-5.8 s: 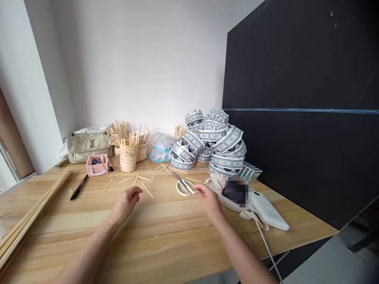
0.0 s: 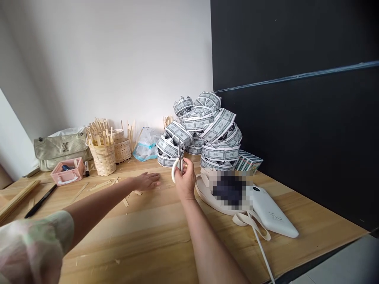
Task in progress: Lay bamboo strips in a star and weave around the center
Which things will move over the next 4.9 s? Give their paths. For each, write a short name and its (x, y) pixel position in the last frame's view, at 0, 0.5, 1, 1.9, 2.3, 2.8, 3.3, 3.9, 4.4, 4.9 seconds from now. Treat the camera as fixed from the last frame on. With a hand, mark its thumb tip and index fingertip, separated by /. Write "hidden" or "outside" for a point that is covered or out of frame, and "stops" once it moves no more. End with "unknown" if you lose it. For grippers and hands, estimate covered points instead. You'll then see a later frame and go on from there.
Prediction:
white-handled scissors: (178, 164) (175, 166) (173, 167) (173, 167) (171, 170) (166, 173) (165, 173) (164, 175) (163, 177) (160, 178)
pile of short bamboo offcuts: (127, 192) (112, 197) (115, 203) (110, 207) (93, 242) (85, 244) (85, 251) (73, 261) outside hidden
left hand: (160, 183)/(162, 178) (109, 235)/(124, 215) (95, 196)/(100, 187) (120, 201)/(127, 191) (85, 251)/(105, 225) (112, 260)/(127, 224) (84, 205)/(91, 200) (94, 236)/(110, 215) outside outside/(77, 280)
right hand: (177, 168)/(182, 159) (175, 169)/(180, 161) (174, 170)/(179, 161) (172, 170)/(176, 162) (172, 171)/(176, 163) (168, 174)/(173, 165) (167, 175)/(172, 167) (166, 176)/(171, 168) (165, 177)/(170, 169) (163, 178)/(167, 169)

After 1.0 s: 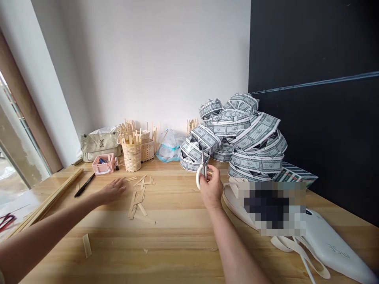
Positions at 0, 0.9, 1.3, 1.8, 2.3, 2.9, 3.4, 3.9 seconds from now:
white-handled scissors: (202, 170) (203, 170) (200, 173) (194, 175) (192, 175) (191, 177) (190, 179) (187, 180)
pile of short bamboo offcuts: (139, 197) (135, 199) (123, 228) (117, 227) (115, 233) (108, 239) outside hidden
left hand: (124, 188)/(127, 180) (146, 196)/(152, 187) (118, 233)/(134, 214) (141, 246)/(153, 217) (116, 194)/(121, 191) (126, 222)/(138, 206) outside outside/(115, 254)
right hand: (200, 173)/(206, 165) (198, 173)/(203, 165) (198, 174)/(202, 167) (194, 177)/(199, 169) (193, 177)/(198, 170) (191, 179)/(196, 171) (190, 180)/(195, 172) (188, 180)/(192, 171)

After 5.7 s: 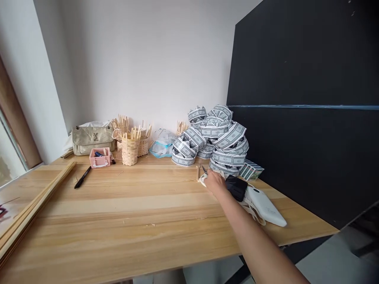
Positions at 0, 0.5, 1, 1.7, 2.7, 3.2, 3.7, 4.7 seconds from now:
white-handled scissors: (205, 174) (210, 176) (216, 183) stops
long bamboo strip with dark marks: hidden hidden hidden outside hidden hidden (137, 211) (144, 220)
long plain bamboo strip: hidden hidden hidden hidden hidden hidden (135, 213) (170, 219)
bundle of long bamboo strips: (34, 209) (34, 209) (34, 209) outside outside (16, 225) stops
right hand: (207, 178)/(207, 174) (211, 177)/(210, 177) (150, 193)/(146, 195) outside outside (75, 226)/(82, 202) (127, 217)/(126, 205) (169, 210)/(163, 203)

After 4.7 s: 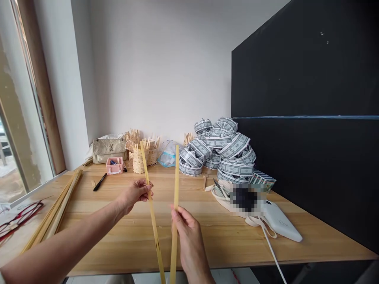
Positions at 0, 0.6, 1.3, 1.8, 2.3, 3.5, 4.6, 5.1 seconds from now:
long bamboo strip with dark marks: (153, 217) (151, 218) (151, 211) (155, 212) (177, 213) (152, 201) (185, 198) (197, 213)
long plain bamboo strip: (175, 217) (179, 220) (158, 217) stops
left hand: (156, 186)/(152, 187) (156, 189)/(152, 182) (156, 187)/(152, 181) (157, 185)/(154, 183) (156, 184)/(155, 181) (123, 189)/(128, 188) (119, 170)/(123, 165) unknown
right hand: (173, 208)/(170, 204) (171, 200)/(171, 194) (157, 205)/(157, 205) (159, 200)/(158, 202) (169, 205)/(164, 194) (172, 209)/(161, 206) (185, 201)/(183, 190) (209, 211)/(213, 206)

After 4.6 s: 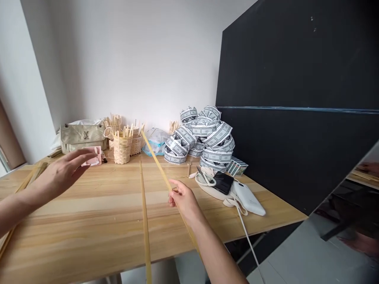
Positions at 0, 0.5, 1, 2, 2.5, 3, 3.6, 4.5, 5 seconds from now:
long bamboo strip with dark marks: (175, 197) (188, 211) (156, 202) stops
bundle of long bamboo strips: (25, 189) (25, 189) (25, 189) outside outside outside outside outside outside
right hand: (170, 192)/(168, 180) (193, 198)/(197, 193) (180, 192)/(178, 188) outside outside outside outside outside outside

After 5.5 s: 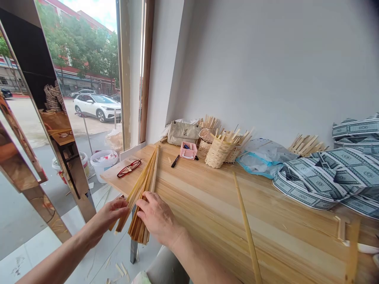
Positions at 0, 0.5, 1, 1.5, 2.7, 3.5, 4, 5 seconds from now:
bundle of long bamboo strips: (143, 193) (143, 194) (144, 193) (144, 193) (144, 192) (151, 192) (150, 195) (146, 196)
right hand: (138, 213)/(138, 210) (136, 209)/(133, 208) (141, 209)/(138, 212) (142, 208)/(137, 210) (135, 207)/(136, 209) (151, 220)/(148, 199) (127, 233)/(138, 213) (157, 214)/(150, 204)

